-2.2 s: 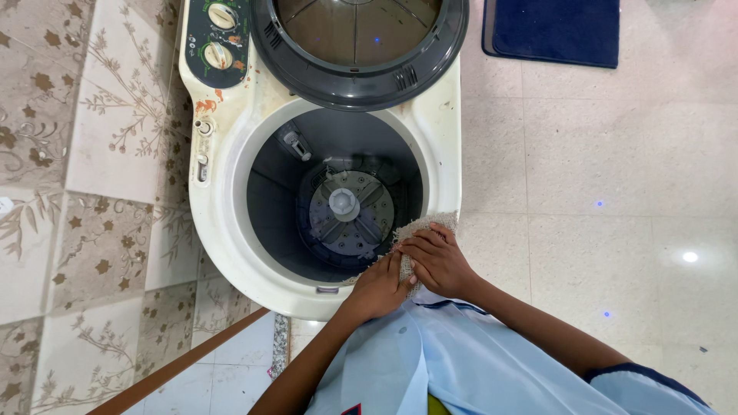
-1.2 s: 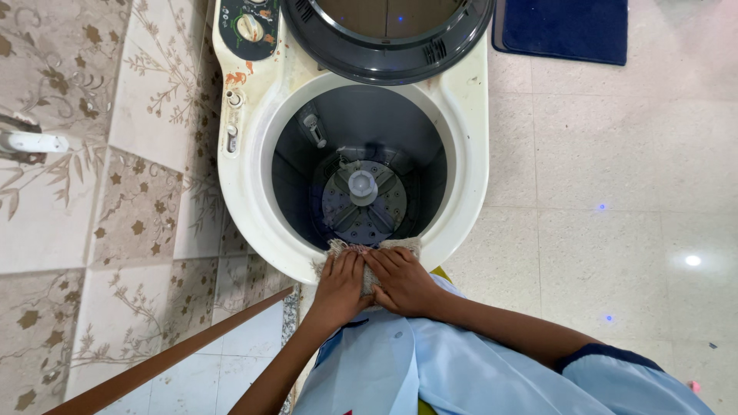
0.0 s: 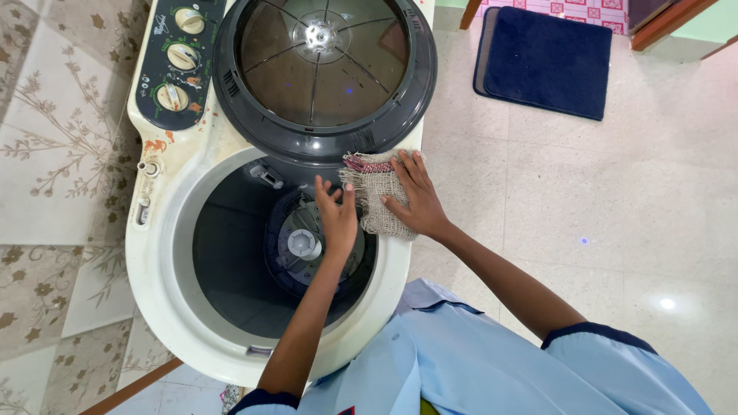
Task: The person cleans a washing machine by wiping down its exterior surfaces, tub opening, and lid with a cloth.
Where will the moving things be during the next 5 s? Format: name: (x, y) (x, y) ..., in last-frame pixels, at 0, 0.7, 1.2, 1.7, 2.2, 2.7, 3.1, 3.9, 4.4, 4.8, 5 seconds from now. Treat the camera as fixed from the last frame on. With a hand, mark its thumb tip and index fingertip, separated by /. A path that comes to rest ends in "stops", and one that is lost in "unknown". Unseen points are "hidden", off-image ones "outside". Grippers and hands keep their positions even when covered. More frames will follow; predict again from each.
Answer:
beige frayed cloth: (381, 193) (405, 212) (450, 135) (377, 164) (374, 188) (297, 229) (287, 314) (226, 323) (235, 210) (258, 259) (224, 250)
round dark washing machine lid: (323, 55) (347, 80) (338, 142) (289, 238) (289, 258) (287, 266) stops
left hand: (350, 186)/(320, 175) (305, 178)/(316, 177) (269, 232)/(283, 222) (243, 323)/(224, 335) (269, 345)/(239, 347) (267, 354)/(236, 352) (253, 374)/(234, 354) (255, 373)/(226, 374) (252, 376)/(240, 357) (251, 384)/(237, 358) (248, 389)/(233, 361)
right hand: (387, 197)/(394, 159) (418, 214)/(423, 186) (467, 134)/(468, 115) (382, 149)/(366, 134) (377, 181)/(364, 159) (276, 229)/(251, 225) (297, 359)/(257, 362) (227, 368)/(223, 362) (227, 217)/(192, 198) (267, 288)/(230, 278) (208, 280)/(178, 256)

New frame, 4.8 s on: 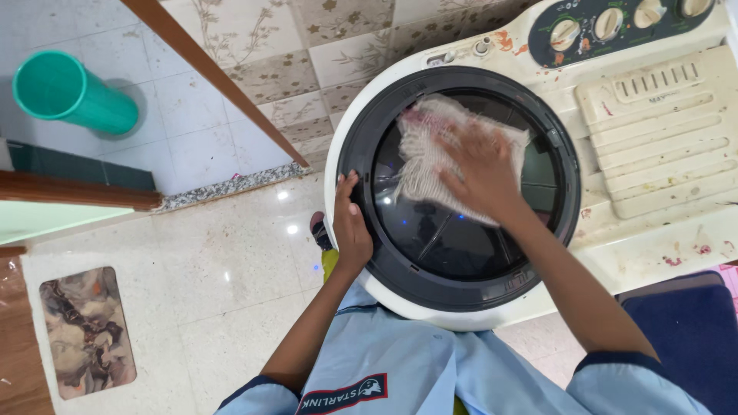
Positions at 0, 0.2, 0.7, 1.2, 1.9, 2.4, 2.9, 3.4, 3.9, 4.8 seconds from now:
beige frayed cloth: (459, 156) (445, 120) (402, 222) (403, 190) (426, 264) (485, 176) (482, 121) (526, 220) (558, 140) (555, 163)
left hand: (352, 202)/(356, 177) (346, 202)/(351, 175) (332, 214)/(325, 174) (348, 217)/(342, 178) (383, 211)/(381, 180) (384, 212)/(362, 176) (377, 202)/(356, 166) (373, 198)/(349, 166) stops
right hand: (432, 175)/(429, 138) (413, 119)/(422, 82) (373, 246)/(362, 219) (378, 206)/(372, 174) (398, 274)/(421, 249) (456, 174)/(472, 144) (457, 121)/(461, 93) (514, 239)/(536, 209) (574, 158)/(569, 133) (548, 173)/(569, 143)

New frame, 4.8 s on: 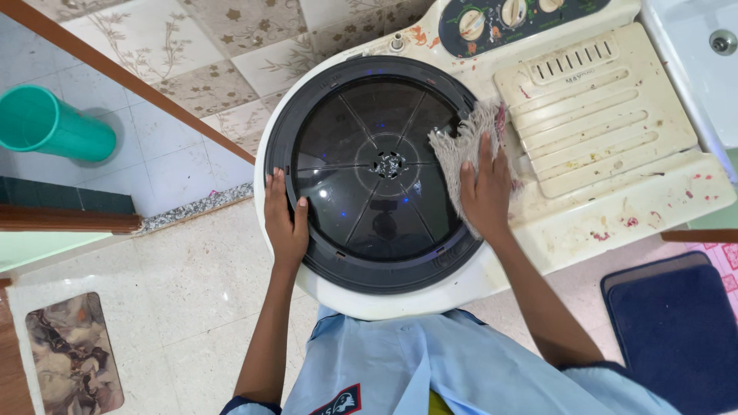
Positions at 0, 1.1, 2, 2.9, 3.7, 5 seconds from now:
beige frayed cloth: (474, 156) (327, 174) (459, 224) (561, 217) (599, 183) (620, 137)
left hand: (303, 198)/(280, 172) (300, 218)/(272, 191) (315, 210)/(300, 184) (539, 265)/(539, 230) (612, 202)/(589, 173) (638, 153)/(615, 122)
right hand: (467, 165)/(486, 135) (308, 202)/(288, 172) (453, 256)/(463, 224) (529, 231)/(550, 201) (602, 201)/(596, 180) (620, 158)/(624, 125)

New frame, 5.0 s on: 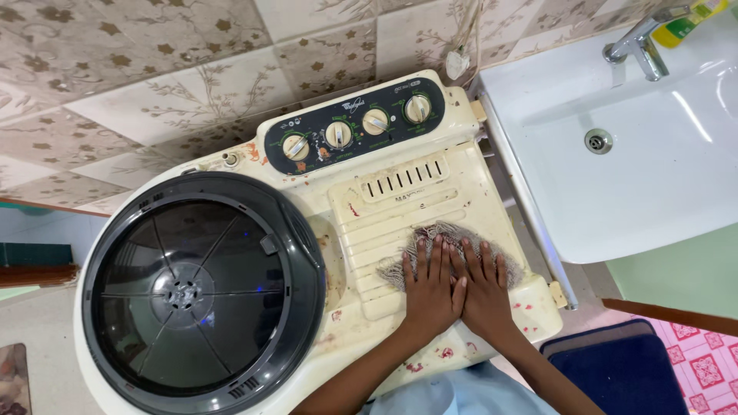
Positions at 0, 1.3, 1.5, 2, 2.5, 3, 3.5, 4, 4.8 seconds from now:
beige frayed cloth: (450, 259) (462, 205) (442, 168) (460, 286) (366, 194) (461, 290) (416, 217) (441, 268) (388, 325)
left hand: (463, 280)/(445, 245) (485, 204)/(476, 182) (454, 161)/(449, 139) (477, 314)/(447, 290) (365, 216)/(341, 199) (476, 322)/(447, 298) (426, 243)/(403, 218) (467, 306)/(434, 274) (392, 359)/(378, 324)
right hand: (453, 280)/(454, 247) (479, 210)/(480, 179) (451, 164)/(453, 136) (473, 307)/(452, 279) (370, 209)/(351, 192) (482, 324)/(456, 298) (424, 234)/(408, 209) (466, 299)/(436, 262) (392, 348)/(386, 316)

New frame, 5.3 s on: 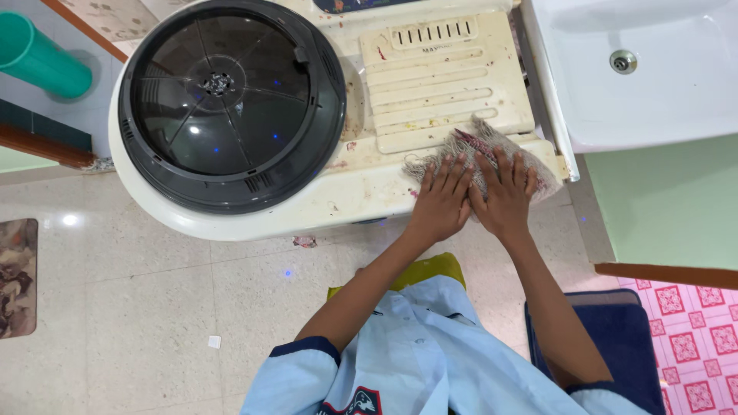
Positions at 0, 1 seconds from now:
left hand: (468, 200)/(469, 166) (477, 172)/(470, 144)
right hand: (474, 186)/(482, 156) (480, 158)/(482, 144)

